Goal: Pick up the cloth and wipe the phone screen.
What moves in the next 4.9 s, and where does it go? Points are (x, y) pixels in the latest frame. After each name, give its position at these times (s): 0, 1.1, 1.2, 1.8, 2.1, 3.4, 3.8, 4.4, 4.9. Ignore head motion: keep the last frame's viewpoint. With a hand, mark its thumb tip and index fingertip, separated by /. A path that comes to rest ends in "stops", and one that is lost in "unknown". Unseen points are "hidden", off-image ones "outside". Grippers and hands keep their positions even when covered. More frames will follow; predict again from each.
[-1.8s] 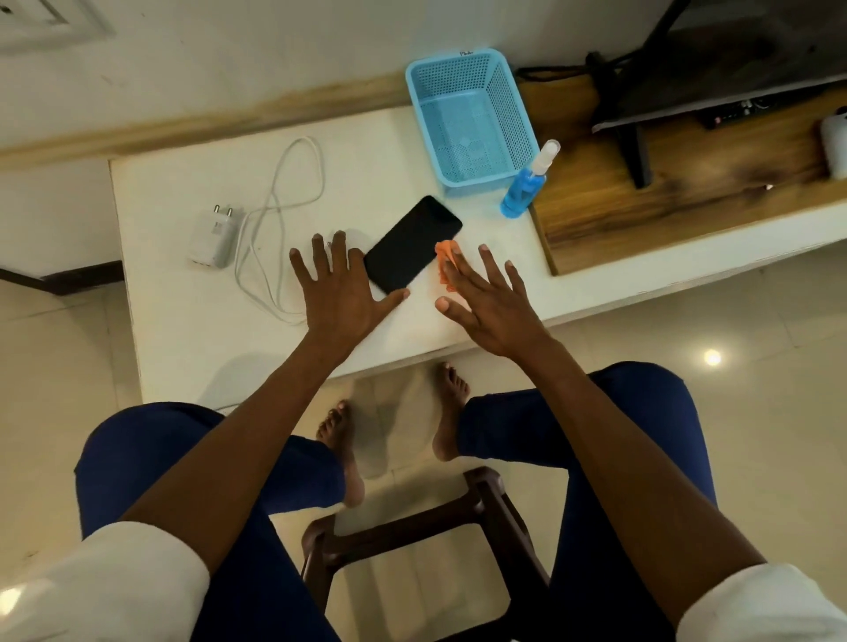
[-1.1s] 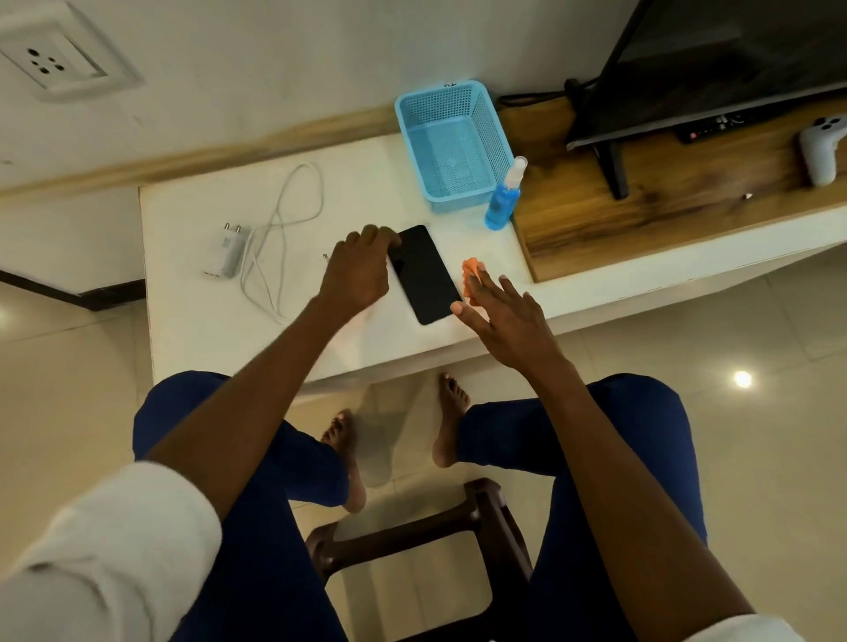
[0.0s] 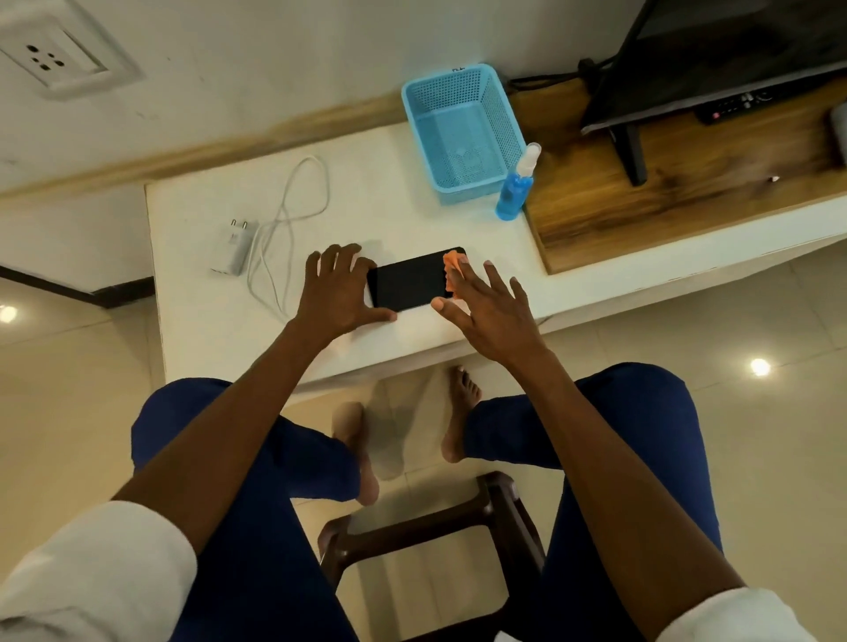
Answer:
small orange cloth: (454, 270) (455, 260) (461, 271) (432, 291) (459, 277) (462, 278) (418, 304) (463, 231) (473, 242)
left hand: (394, 319)/(367, 271) (391, 319)/(364, 272) (392, 318)/(364, 271) (391, 318)/(368, 271) (392, 317)/(372, 268) (394, 316)/(369, 270) (394, 318)/(369, 269) (412, 222)/(423, 222) (449, 230)/(451, 227)
right hand: (440, 299)/(453, 260) (433, 301)/(455, 253) (439, 315)/(460, 266) (412, 344)/(427, 295) (434, 320)/(457, 272) (438, 322)/(455, 273) (406, 352)/(410, 298) (461, 239)/(457, 214) (481, 228)/(478, 227)

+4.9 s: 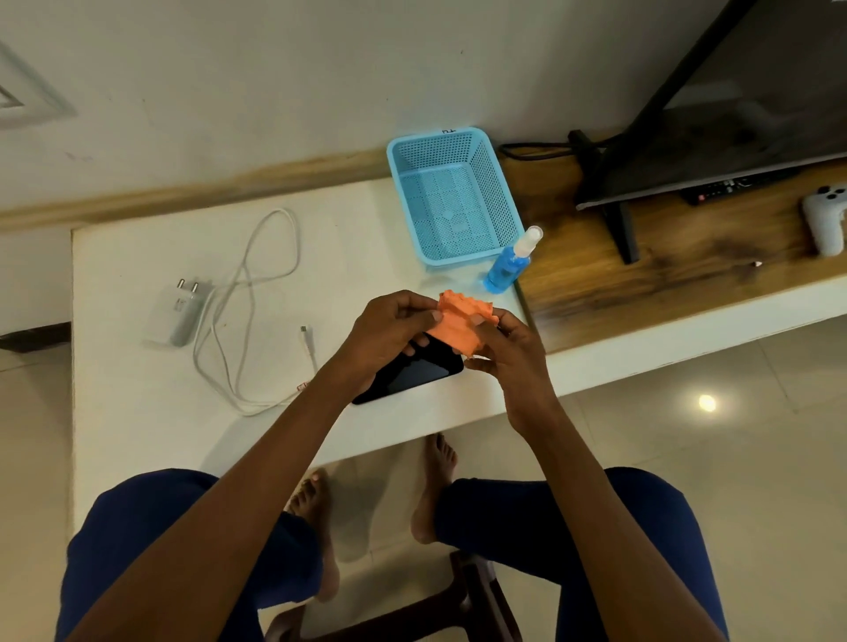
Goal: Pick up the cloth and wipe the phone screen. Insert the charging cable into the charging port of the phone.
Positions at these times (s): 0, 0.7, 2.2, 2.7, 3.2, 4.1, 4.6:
black smartphone: (409, 369) (409, 369) (409, 369) (409, 369) (375, 345) (321, 294) (319, 296)
small orange cloth: (462, 322) (429, 262) (436, 242) stops
left hand: (438, 313)/(440, 308) (389, 262)/(404, 252) (386, 278)/(375, 251) (286, 299)/(291, 287) (268, 326)/(274, 324) (318, 366)/(288, 371) (302, 337)/(294, 344)
right hand: (476, 314)/(470, 309) (451, 265)/(449, 255) (428, 207)/(429, 216) (414, 397)/(411, 323) (378, 376)/(386, 309) (306, 288)/(352, 243) (336, 277)/(344, 290)

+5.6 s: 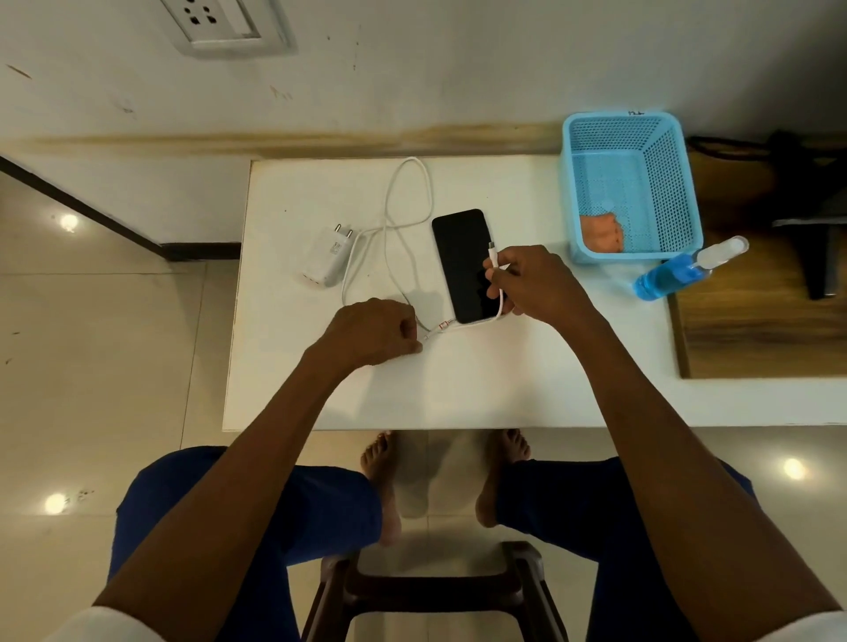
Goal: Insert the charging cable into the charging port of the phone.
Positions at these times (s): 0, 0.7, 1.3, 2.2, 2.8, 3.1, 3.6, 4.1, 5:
black smartphone: (467, 266) (467, 266) (471, 264) (445, 255) (367, 221) (352, 237) (331, 239) (319, 242) (326, 237)
white charging cable: (397, 258) (405, 255) (405, 250) (392, 229) (427, 297) (416, 298) (398, 294) (375, 294) (388, 299)
left hand: (421, 345)/(404, 342) (435, 247)/(438, 252) (421, 236)/(457, 249) (379, 231)/(433, 242) (300, 199)/(387, 185) (283, 213)/(374, 193) (265, 223)/(348, 185) (255, 228)/(333, 189) (262, 226)/(345, 183)
right hand: (491, 267)/(489, 270) (517, 283)/(523, 273) (513, 262)/(504, 260) (485, 253)/(479, 245) (483, 244)/(484, 228) (450, 255)/(452, 249) (421, 258)/(426, 258) (404, 273)/(411, 269) (410, 277)/(418, 273)

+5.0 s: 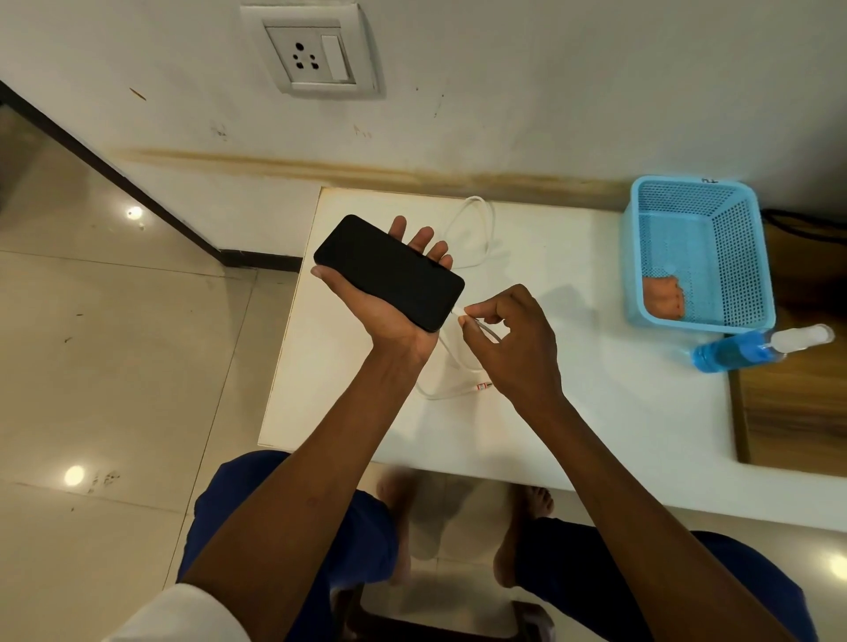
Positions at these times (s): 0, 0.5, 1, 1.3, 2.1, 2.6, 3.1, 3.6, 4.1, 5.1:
black smartphone: (389, 273) (382, 268) (387, 270) (390, 272) (386, 268) (386, 270) (389, 271) (391, 267) (442, 275) (531, 283)
white charging cable: (457, 352) (457, 352) (455, 350) (454, 352) (454, 354) (451, 356) (449, 357) (456, 354) (477, 377) (493, 357)
left hand: (333, 257)/(415, 224) (324, 253)/(402, 219) (332, 255)/(406, 221) (334, 256)/(408, 224) (330, 256)/(408, 219) (328, 256)/(407, 221) (331, 257)/(409, 223) (333, 251)/(410, 223) (392, 238)/(463, 238) (464, 260)/(495, 292)
right hand: (465, 320)/(473, 317) (468, 311)/(479, 291) (457, 317)/(469, 308) (458, 318)/(471, 309) (457, 317)/(470, 310) (456, 319)/(469, 312) (454, 319)/(469, 310) (480, 293)/(488, 273) (500, 284)/(479, 280) (563, 299)/(555, 293)

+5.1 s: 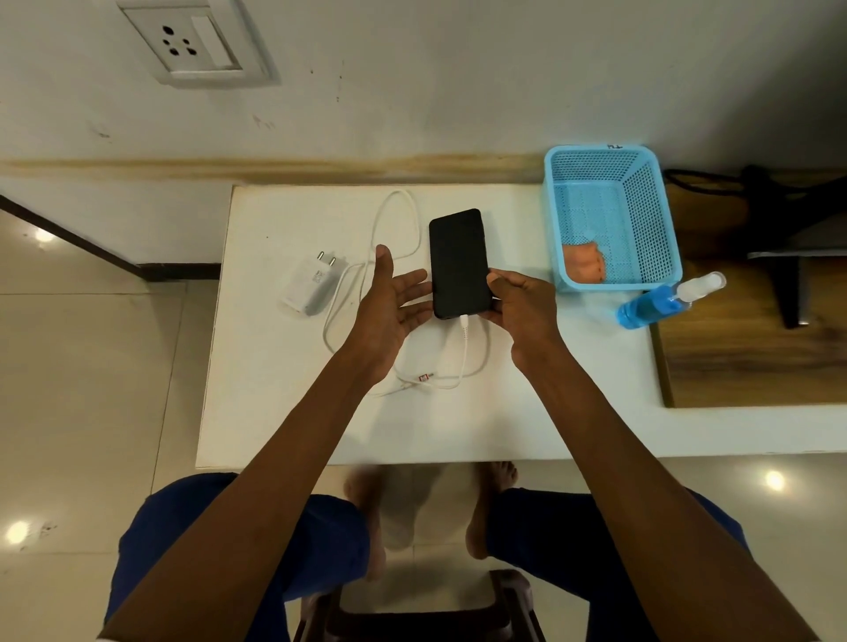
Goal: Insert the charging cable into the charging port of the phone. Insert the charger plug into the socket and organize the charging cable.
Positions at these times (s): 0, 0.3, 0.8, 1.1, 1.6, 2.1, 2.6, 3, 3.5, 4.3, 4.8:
white charging cable: (404, 344) (402, 345) (361, 286) (361, 286) (361, 286) (361, 286) (328, 306) (329, 299) (313, 321) (298, 265) (306, 264)
white charger plug: (311, 283) (311, 283) (311, 283) (311, 283) (311, 283) (311, 283) (288, 291) (266, 296) (206, 259) (200, 256) (199, 255)
left hand: (385, 248)/(425, 276) (386, 251)/(427, 277) (389, 253)/(426, 276) (394, 254)/(429, 276) (346, 257)/(359, 284) (293, 274)/(301, 295) (311, 301)/(297, 276) (300, 307)/(268, 282) (241, 256)/(253, 256) stops
right hand: (491, 275)/(483, 271) (493, 282)/(487, 275) (502, 276)/(492, 290) (497, 274)/(487, 281) (398, 359)/(391, 358) (398, 392)/(395, 375) (370, 356)/(372, 356) (383, 337)/(368, 336) (341, 284)/(327, 272) (287, 275)/(282, 285) (292, 274)/(291, 285)

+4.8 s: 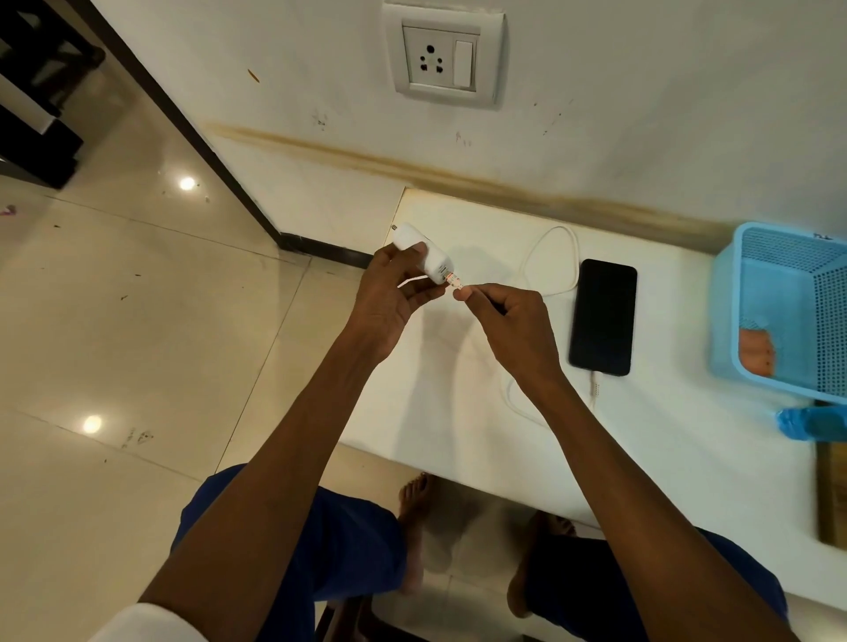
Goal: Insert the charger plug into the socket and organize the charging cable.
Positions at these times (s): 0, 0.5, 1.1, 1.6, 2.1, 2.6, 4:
white charging cable: (532, 289) (529, 289) (542, 292) (544, 291) (545, 292) (497, 368) (460, 285)
white charger plug: (423, 253) (425, 254) (426, 258) (433, 264) (429, 264) (434, 256) (379, 97)
left hand: (421, 252)/(423, 254) (435, 257)/(412, 246) (433, 252)/(412, 250) (440, 259)/(429, 259) (430, 252)/(415, 257) (424, 243)/(420, 238) (338, 205)/(352, 199)
right hand: (465, 286)/(457, 294) (469, 289)/(459, 296) (468, 282)/(470, 282) (473, 286)/(475, 289) (467, 288)/(473, 278) (460, 278)/(464, 261) (413, 116)/(421, 125)

